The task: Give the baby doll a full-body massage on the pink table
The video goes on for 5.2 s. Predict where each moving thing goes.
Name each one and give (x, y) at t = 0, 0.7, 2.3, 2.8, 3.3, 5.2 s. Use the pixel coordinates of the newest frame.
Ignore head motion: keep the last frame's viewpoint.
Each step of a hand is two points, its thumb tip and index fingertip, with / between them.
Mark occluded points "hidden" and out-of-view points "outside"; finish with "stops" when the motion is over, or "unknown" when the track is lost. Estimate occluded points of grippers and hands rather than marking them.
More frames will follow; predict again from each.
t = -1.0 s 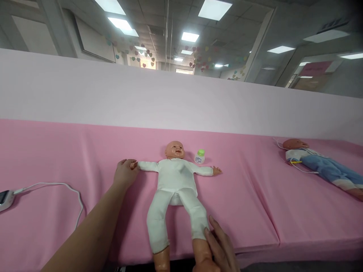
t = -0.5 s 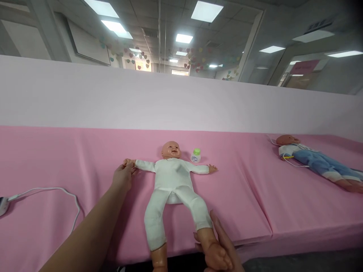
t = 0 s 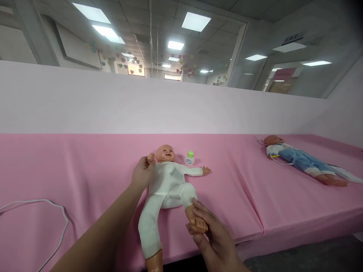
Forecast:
left hand: (157, 162)/(156, 163) (160, 169)/(161, 163) (165, 177)/(168, 168) unknown
right hand: (196, 236)/(195, 211) (174, 192)/(175, 178) (183, 197)/(183, 182) (196, 271)/(191, 248) outside/(190, 249) (198, 269)/(196, 244)

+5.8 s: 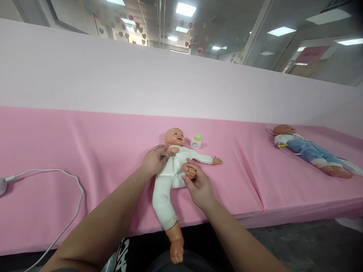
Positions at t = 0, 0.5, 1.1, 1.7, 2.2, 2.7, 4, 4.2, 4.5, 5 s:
left hand: (167, 156)/(172, 148) (150, 144)/(150, 146) (150, 144)/(149, 146) (167, 155)/(170, 146) (160, 149)/(161, 144) (147, 145)/(146, 148) (169, 157)/(172, 149) (168, 154)/(167, 147) (154, 145)/(153, 147) (147, 144)/(148, 145)
right hand: (185, 178)/(186, 165) (207, 227)/(205, 211) (203, 243)/(199, 225) (192, 181)/(190, 168) (191, 180)/(188, 167) (201, 240)/(194, 224) (183, 178)/(180, 168) (186, 184)/(185, 172) (200, 225)/(198, 207) (197, 242)/(193, 226)

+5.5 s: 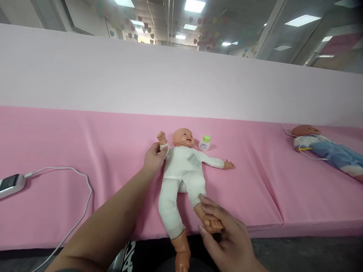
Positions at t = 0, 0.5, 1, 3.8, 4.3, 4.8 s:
left hand: (166, 147)/(165, 149) (175, 156)/(177, 148) (170, 151)/(172, 147) unknown
right hand: (205, 225)/(203, 208) (186, 192)/(181, 179) (194, 208)/(191, 192) unknown

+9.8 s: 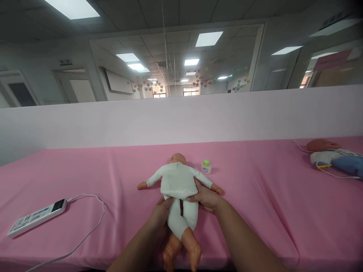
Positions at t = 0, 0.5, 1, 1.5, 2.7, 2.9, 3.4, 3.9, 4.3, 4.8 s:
right hand: (187, 200)/(185, 176) (190, 204)/(190, 176) (187, 224)/(188, 198) (186, 224)/(188, 197) (183, 221)/(184, 187) (184, 212)/(188, 182) (183, 214)/(185, 183) (178, 212)/(182, 178) (180, 193)/(186, 172) (179, 187)/(183, 173)

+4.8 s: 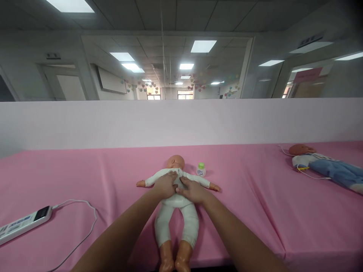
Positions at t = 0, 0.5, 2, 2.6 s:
right hand: (176, 190)/(179, 176) (174, 183)/(180, 171) stops

